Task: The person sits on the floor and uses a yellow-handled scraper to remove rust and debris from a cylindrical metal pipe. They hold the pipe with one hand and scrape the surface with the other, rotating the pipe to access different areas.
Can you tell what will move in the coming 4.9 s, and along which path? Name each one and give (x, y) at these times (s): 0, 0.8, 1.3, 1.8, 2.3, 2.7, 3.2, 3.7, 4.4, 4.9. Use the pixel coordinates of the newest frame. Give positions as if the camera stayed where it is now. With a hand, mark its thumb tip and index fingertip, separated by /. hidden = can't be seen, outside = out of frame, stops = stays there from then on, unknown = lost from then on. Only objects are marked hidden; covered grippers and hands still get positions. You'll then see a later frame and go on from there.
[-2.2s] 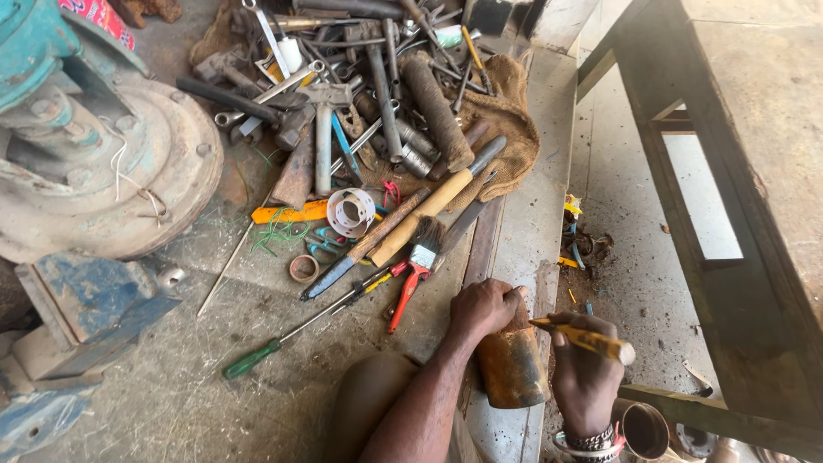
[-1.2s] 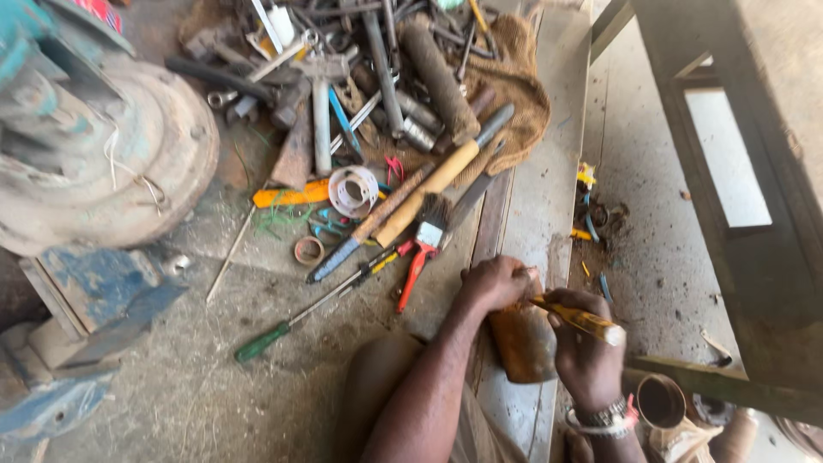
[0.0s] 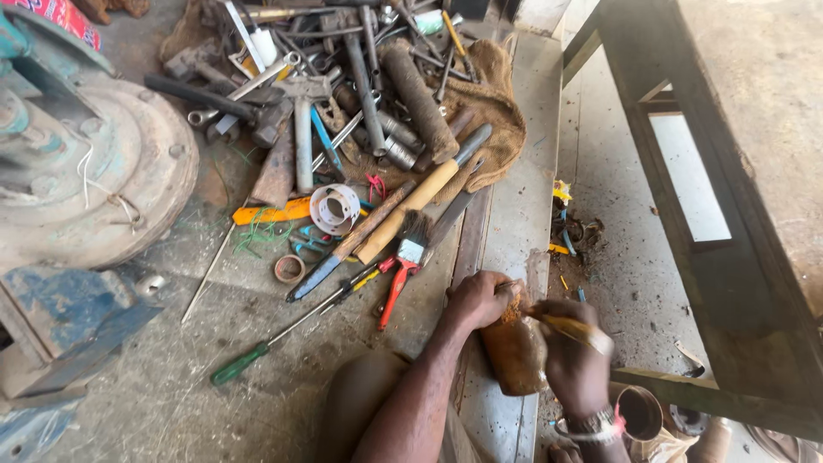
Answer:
yellow-handled scraper: (574, 329) (562, 310) (568, 309) (578, 330) (584, 360) (568, 345) (570, 328) (566, 322) (562, 312) (554, 317)
left hand: (518, 285)/(509, 283) (515, 284)/(508, 278) (500, 287)/(497, 286) (513, 283)/(498, 289) (498, 290)/(488, 308) (484, 268)/(473, 295) (480, 257)/(471, 300) (482, 262)/(469, 303) (502, 274)/(482, 306) (500, 278)/(487, 302)
right hand: (542, 315)/(550, 301) (534, 317)/(540, 303) (542, 319)/(556, 305) (550, 323)/(561, 310) (558, 344)/(573, 343) (545, 332)/(553, 327) (547, 315)/(553, 306) (544, 309)/(551, 298) (536, 311)/(544, 303) (528, 314)/(533, 306)

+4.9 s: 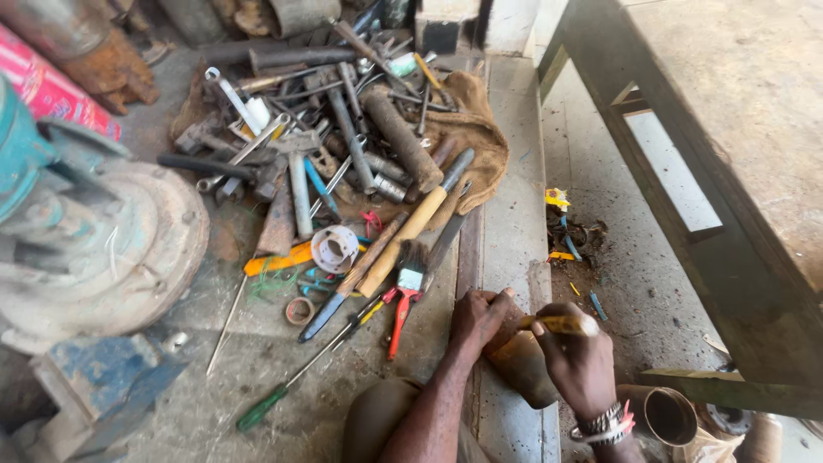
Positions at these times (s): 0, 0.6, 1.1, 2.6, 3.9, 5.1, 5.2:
yellow-handled scraper: (561, 324) (556, 329) (547, 330) (560, 337) (557, 332) (550, 298) (559, 299)
left hand: (507, 291)/(499, 316) (504, 290)/(493, 315) (507, 292)/(483, 302) (514, 288)/(500, 312) (502, 279)/(494, 296) (505, 285)/(498, 306) (506, 285)/(498, 305)
right hand: (535, 323)/(539, 315) (535, 328)/(541, 317) (530, 331)/(537, 321) (536, 330)/(543, 313) (534, 328)/(541, 315) (528, 313)/(533, 304) (533, 299)/(540, 284)

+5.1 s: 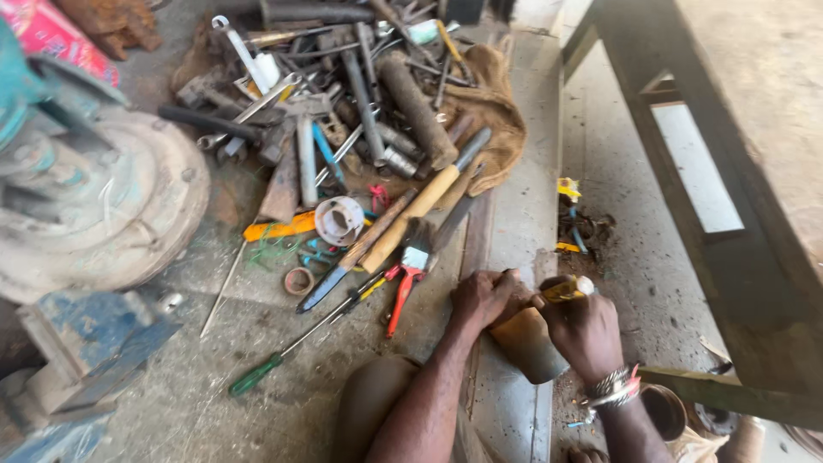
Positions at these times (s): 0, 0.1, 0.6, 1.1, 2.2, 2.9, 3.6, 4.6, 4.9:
yellow-handled scraper: (563, 291) (575, 293) (573, 298) (562, 313) (572, 289) (597, 307) (589, 326) (565, 305) (549, 298)
left hand: (516, 274)/(506, 295) (517, 275)/(505, 293) (517, 274)/(507, 292) (516, 274)/(508, 286) (516, 275)/(512, 284) (515, 279)/(506, 291) (504, 270)/(495, 298) (484, 253)/(498, 278) (489, 251)/(489, 295)
right hand: (540, 304)/(545, 295) (548, 291)/(556, 276) (548, 292)/(556, 278) (536, 310)/(543, 296) (545, 295)/(552, 290) (574, 302)/(578, 291) (568, 322)/(581, 305) (546, 295)/(554, 278) (534, 299)/(540, 282)

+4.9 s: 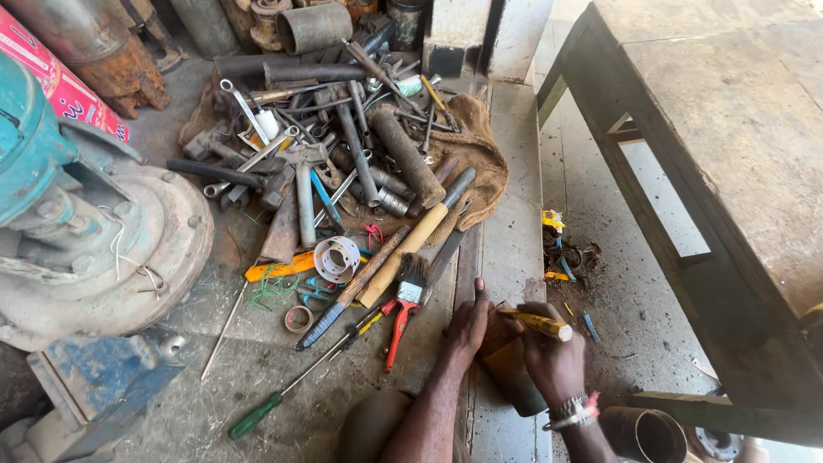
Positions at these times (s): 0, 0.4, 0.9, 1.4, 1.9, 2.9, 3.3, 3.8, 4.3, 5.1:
yellow-handled scraper: (536, 323) (558, 317) (558, 315) (548, 316) (543, 332) (563, 346) (566, 342) (573, 344) (577, 349) (564, 343)
left hand: (478, 282)/(482, 325) (474, 284)/(472, 325) (476, 281)/(483, 311) (482, 285)/(472, 326) (482, 286)/(479, 331) (484, 286)/(488, 328) (489, 286)/(495, 321) (491, 287)/(503, 321) (502, 302)/(497, 328) (502, 299)/(504, 320)
right hand: (523, 324)/(527, 308) (536, 306)/(543, 293) (536, 310)/(544, 298) (531, 319)/(535, 306) (523, 336)/(527, 321) (538, 329)/(545, 325) (536, 327)/(541, 328) (547, 326)/(552, 325) (557, 323)/(560, 325) (537, 335)/(540, 334)

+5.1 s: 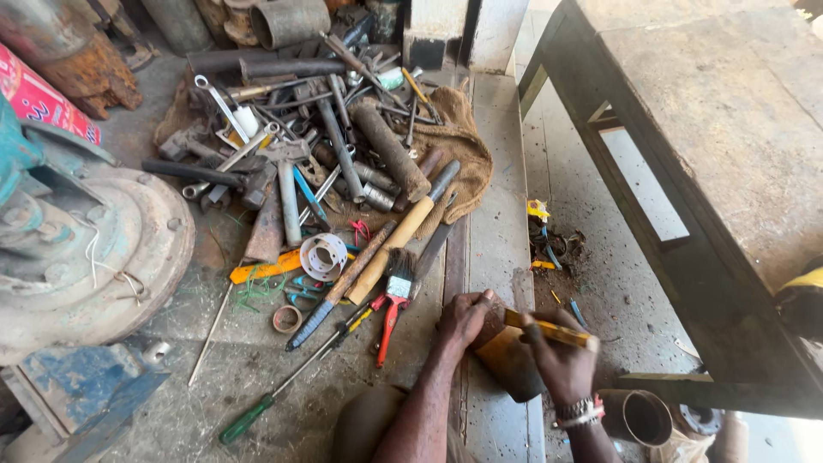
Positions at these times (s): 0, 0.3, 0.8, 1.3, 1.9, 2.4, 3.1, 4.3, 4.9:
rusty cylindrical metal pipe: (507, 351) (508, 350) (504, 357) (514, 344) (502, 339) (509, 339) (508, 339) (502, 334) (499, 338)
yellow-handled scraper: (553, 331) (562, 337) (573, 330) (580, 346) (540, 329) (556, 329) (548, 335) (535, 325) (530, 331)
left hand: (491, 289)/(494, 309) (491, 290)/(491, 314) (488, 300)/(478, 317) (479, 294)/(475, 318) (478, 287)/(476, 315) (480, 287)/(481, 313) (480, 287)/(483, 313) (462, 277)/(468, 281) (467, 275)/(472, 285)
right hand: (526, 323)/(529, 323) (537, 316)/(543, 311) (556, 314)/(558, 310) (564, 328)/(570, 318) (523, 323)/(520, 313) (537, 311)/(536, 299) (530, 322)/(531, 307) (517, 325)/(516, 314) (512, 323)/(509, 313)

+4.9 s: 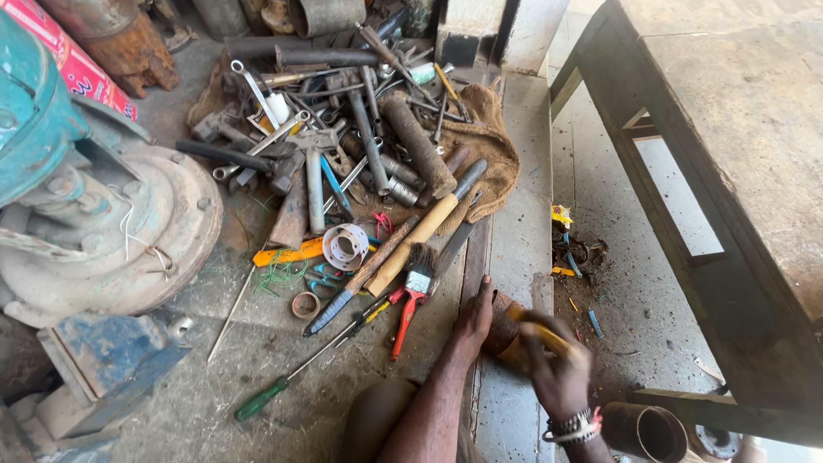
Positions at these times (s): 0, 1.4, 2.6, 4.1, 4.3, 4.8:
rusty cylindrical metal pipe: (512, 341) (519, 342) (520, 348) (526, 347) stops
yellow-handled scraper: (547, 336) (551, 317) (574, 331) (574, 323) (573, 320) (580, 328)
left hand: (484, 275)/(488, 286) (481, 277)/(492, 306) (497, 286)/(491, 320) (503, 283)/(499, 317) (503, 284)/(495, 309) (505, 289)/(500, 313)
right hand: (528, 326)/(525, 316) (535, 311)/(536, 302) (557, 315)/(551, 303) stops

